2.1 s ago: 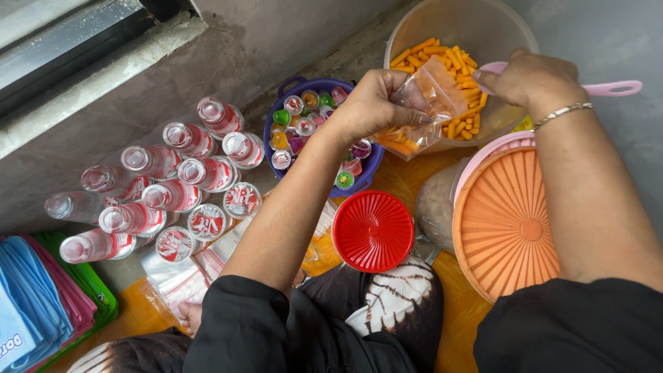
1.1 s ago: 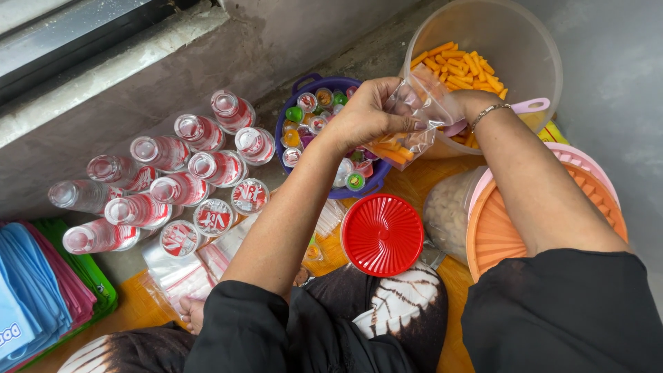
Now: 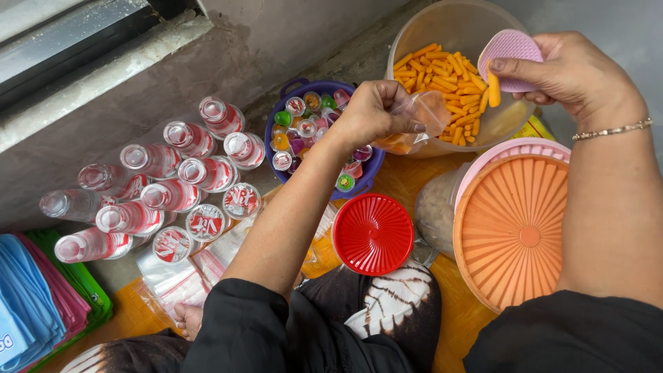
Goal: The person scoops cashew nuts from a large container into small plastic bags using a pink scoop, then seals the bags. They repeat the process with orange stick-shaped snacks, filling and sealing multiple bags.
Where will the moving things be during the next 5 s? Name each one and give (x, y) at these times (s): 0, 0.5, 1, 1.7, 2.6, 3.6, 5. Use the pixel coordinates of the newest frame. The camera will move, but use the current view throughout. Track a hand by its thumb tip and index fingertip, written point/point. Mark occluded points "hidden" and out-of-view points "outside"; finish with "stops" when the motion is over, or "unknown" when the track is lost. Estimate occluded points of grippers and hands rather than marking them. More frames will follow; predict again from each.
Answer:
clear zip bag of orange snack sticks: (416, 122) (446, 138) (447, 140) (448, 142) (445, 111) (405, 112) (404, 123)
pink plastic scoop: (515, 64) (561, 54) (512, 94) (539, 100) (536, 78) (478, 109) (474, 88)
left hand: (424, 130)/(410, 115) (452, 142)/(450, 125) (455, 149)/(444, 133) (459, 148)/(471, 120) (462, 124)/(459, 87) (414, 101)/(408, 100) (417, 127)/(397, 121)
right hand: (488, 69)/(497, 74) (524, 47)/(523, 51) (475, 93)/(494, 85) (487, 130)/(522, 90) (482, 85)/(507, 70) (465, 104)/(465, 109) (442, 91)/(454, 91)

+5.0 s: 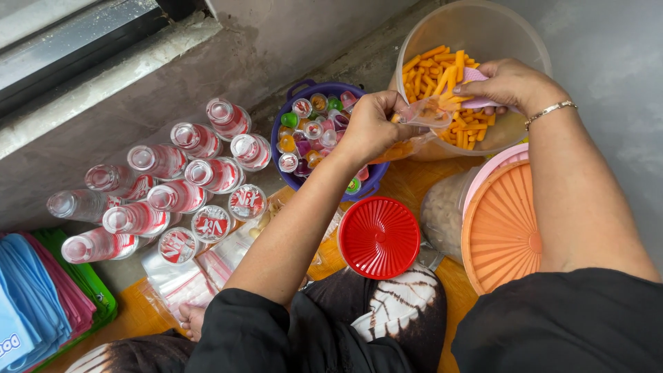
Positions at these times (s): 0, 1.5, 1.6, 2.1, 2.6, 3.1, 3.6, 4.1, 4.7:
clear zip bag of orange snack sticks: (414, 126) (450, 141) (450, 141) (456, 131) (461, 128) (471, 114) (488, 94) (435, 101) (423, 101)
pink plastic scoop: (485, 90) (522, 98) (522, 98) (545, 84) (544, 69) (568, 62) (593, 42) (543, 69) (496, 120)
left hand: (428, 130)/(407, 124) (468, 139)/(471, 123) (469, 138)/(469, 123) (485, 124)/(483, 113) (489, 120)/(494, 104) (486, 102)/(492, 78) (481, 119)/(492, 103) (444, 125)/(451, 79) (425, 110)/(433, 90)
right hand: (452, 93)/(464, 93) (492, 113)/(522, 114) (490, 115)/(529, 112) (508, 103)/(569, 94) (511, 108)/(538, 69) (518, 100)/(543, 48) (518, 69)/(585, 12) (499, 65)/(539, 53) (441, 124)/(446, 123)

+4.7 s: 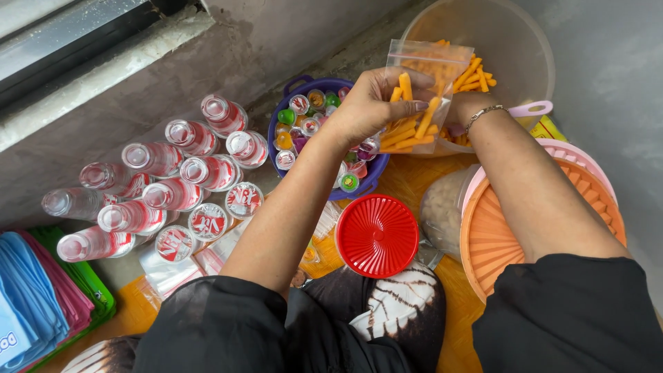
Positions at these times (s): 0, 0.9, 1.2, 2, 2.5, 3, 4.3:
clear zip bag of orange snack sticks: (422, 96) (429, 117) (439, 120) (457, 132) (458, 134) (467, 116) (484, 96)
pink plastic scoop: (497, 116) (526, 77) (556, 70) (521, 55) (513, 77) (532, 39) (605, 21)
left hand: (424, 106)/(432, 85) (443, 121)/(424, 106) (455, 123)/(439, 105) (468, 131)/(476, 104) (472, 132)/(491, 109) (494, 103)/(504, 78) (513, 82)/(523, 24)
right hand: (441, 121)/(447, 119) (512, 59)/(509, 71) (531, 71)/(549, 76) (491, 65)/(528, 60) (488, 95)/(497, 58) (497, 77)/(525, 48) (539, 68)/(577, 1)

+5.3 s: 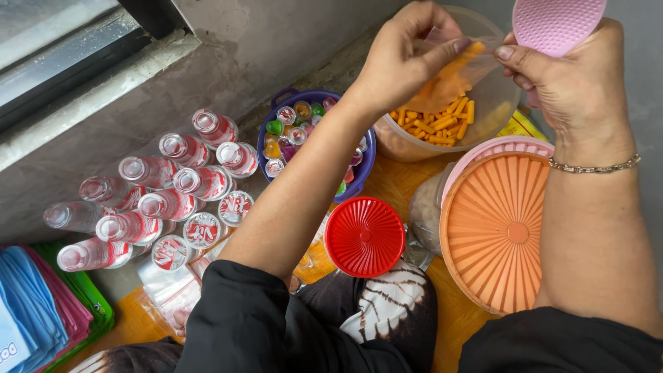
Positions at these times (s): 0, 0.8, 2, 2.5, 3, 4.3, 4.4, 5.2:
clear zip bag of orange snack sticks: (448, 75) (443, 100) (415, 142) (382, 220) (383, 214) (364, 221) (361, 220) (349, 283)
pink plastic scoop: (555, 26) (567, 23) (498, 137) (449, 232) (439, 266) (441, 220) (451, 214) (492, 157)
left hand: (467, 49)/(453, 35) (445, 80)/(455, 60) (398, 155)/(387, 121) (385, 232)/(386, 211) (380, 243)/(378, 191) (369, 248)/(375, 217) (369, 252)/(373, 208) (359, 284)/(356, 269)
right hand: (499, 44)/(510, 42) (493, 43)/(507, 38) (447, 150)/(459, 135) (404, 235)/(426, 222) (395, 249)/(411, 252) (392, 221)/(406, 217) (400, 215)/(410, 204) (470, 167)/(480, 158)

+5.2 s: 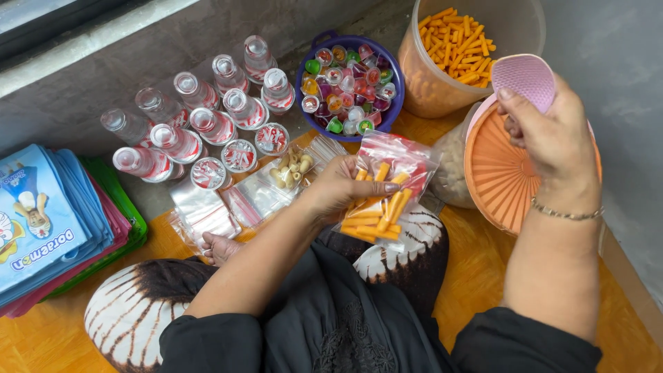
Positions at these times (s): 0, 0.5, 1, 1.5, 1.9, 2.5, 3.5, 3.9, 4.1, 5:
clear zip bag of orange snack sticks: (385, 193) (401, 124) (402, 105) (427, 87) (465, 78) (482, 81) (499, 49) (493, 65) (494, 65) (477, 62)
pink plastic scoop: (524, 85) (503, 50) (478, 68) (491, 31) (555, 13) (538, 38) outside (554, 17) outside (546, 25)
left hand: (395, 193)/(392, 181) (406, 141)/(396, 123) (411, 118)/(400, 99) (436, 106)/(424, 82) (479, 96)/(470, 65) (490, 104)/(490, 66) (518, 54)/(522, 34) (523, 51)/(526, 48) (519, 49)/(525, 53) (493, 25)/(511, 27)
right hand: (504, 92)/(511, 88) (447, 45)/(480, 47) (425, 68)/(449, 70) (472, 25)/(492, 41) outside/(532, 9) (522, 37)/(513, 31) (537, 15)/outside (528, 49)/(583, 26) (534, 34)/outside (514, 45)/(519, 27)

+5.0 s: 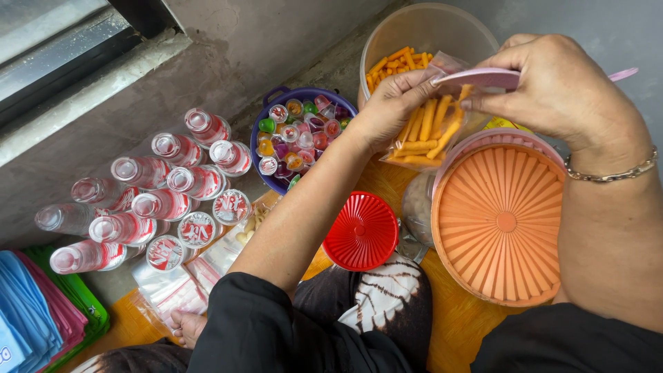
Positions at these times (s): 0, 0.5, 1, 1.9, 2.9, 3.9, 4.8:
clear zip bag of orange snack sticks: (430, 119) (432, 121) (426, 122) (418, 115) (431, 219) (385, 135) (380, 155)
pink plastic scoop: (497, 79) (493, 75) (499, 77) (617, 94) (660, 225) (522, 84) (446, 87)
orange ribbed round lid: (506, 221) (506, 221) (506, 221) (506, 221) (539, 191) (434, 72) (430, 72)
left hand: (440, 84)/(460, 83) (437, 91)/(458, 92) (432, 92)/(456, 87) (410, 91)/(423, 89) (429, 190)/(439, 194) (382, 107)/(379, 122) (388, 133)/(386, 103)
right hand: (466, 101)/(470, 80) (453, 78)/(469, 71) (460, 91)/(478, 93) (552, 110)/(578, 90) (628, 217)/(634, 234) (512, 94)/(507, 92) (407, 97)/(425, 57)

